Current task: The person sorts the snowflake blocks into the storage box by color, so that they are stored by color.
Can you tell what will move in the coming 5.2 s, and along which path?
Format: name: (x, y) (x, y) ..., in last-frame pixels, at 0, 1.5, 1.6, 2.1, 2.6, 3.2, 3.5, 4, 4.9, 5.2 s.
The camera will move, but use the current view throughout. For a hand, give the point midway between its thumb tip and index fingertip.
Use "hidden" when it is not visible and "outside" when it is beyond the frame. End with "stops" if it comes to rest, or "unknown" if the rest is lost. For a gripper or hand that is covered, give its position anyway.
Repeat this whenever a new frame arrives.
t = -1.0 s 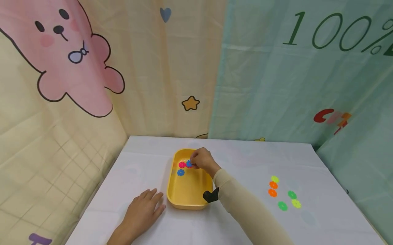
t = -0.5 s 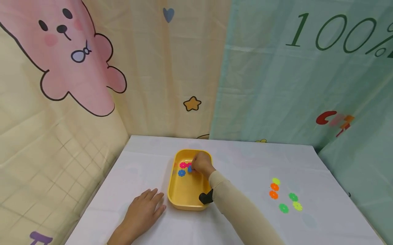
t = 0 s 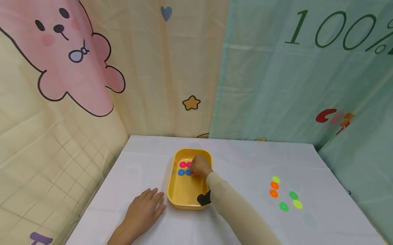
right hand: (189, 170) (193, 157) (197, 157) (231, 156) (259, 165) (289, 178) (298, 187) (293, 193) (293, 194) (289, 191)

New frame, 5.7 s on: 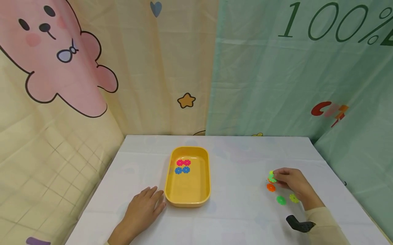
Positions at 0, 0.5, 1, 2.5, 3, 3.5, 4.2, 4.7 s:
green snowflake block: (272, 178) (258, 169) (246, 162) (221, 159) (205, 162) (191, 165) (179, 177) (178, 180)
left hand: (162, 200) (162, 199) (162, 193) (171, 197) stops
right hand: (274, 175) (258, 166) (246, 159) (220, 157) (204, 159) (189, 163) (179, 175) (176, 178)

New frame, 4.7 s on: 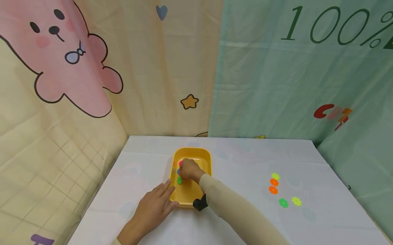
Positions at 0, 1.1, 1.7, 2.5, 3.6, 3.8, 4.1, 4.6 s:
right hand: (178, 178) (180, 173) (196, 164) (252, 167) (291, 194) (287, 196) (284, 199) (283, 202)

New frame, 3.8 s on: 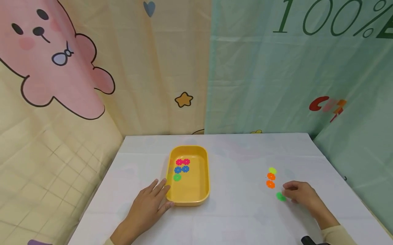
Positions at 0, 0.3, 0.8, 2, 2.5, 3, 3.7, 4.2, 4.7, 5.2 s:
green snowflake block: (281, 197) (281, 197) (280, 195) (264, 190) (244, 175) (230, 166) (208, 159) (196, 158) (188, 160) (185, 168)
right hand: (284, 190) (281, 194) (280, 197) (265, 188) (245, 172) (230, 163) (207, 156) (195, 156) (187, 159) (185, 166)

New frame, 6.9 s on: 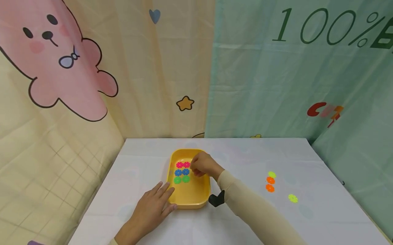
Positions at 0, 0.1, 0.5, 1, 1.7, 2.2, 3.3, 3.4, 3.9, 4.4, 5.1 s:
orange snowflake block: hidden hidden hidden hidden (270, 188) (270, 188) (269, 191) (268, 191) (255, 184) (241, 174) (225, 166)
right hand: (189, 168) (191, 167) (209, 161) (234, 162) (265, 167) (275, 174) (267, 188) (265, 188) (252, 180) (239, 170) (223, 163)

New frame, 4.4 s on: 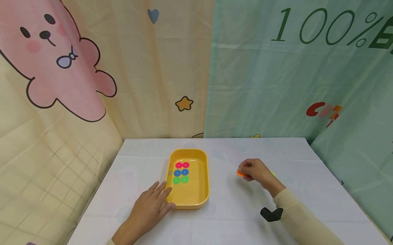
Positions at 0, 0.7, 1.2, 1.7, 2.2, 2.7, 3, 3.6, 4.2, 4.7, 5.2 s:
orange snowflake block: (241, 174) (225, 166) (214, 164) (200, 165) (186, 170) (179, 182) (176, 187) stops
right hand: (238, 170) (222, 163) (212, 161) (198, 163) (185, 168) (177, 180) (175, 183) (174, 185) (173, 183) (179, 182) (195, 172)

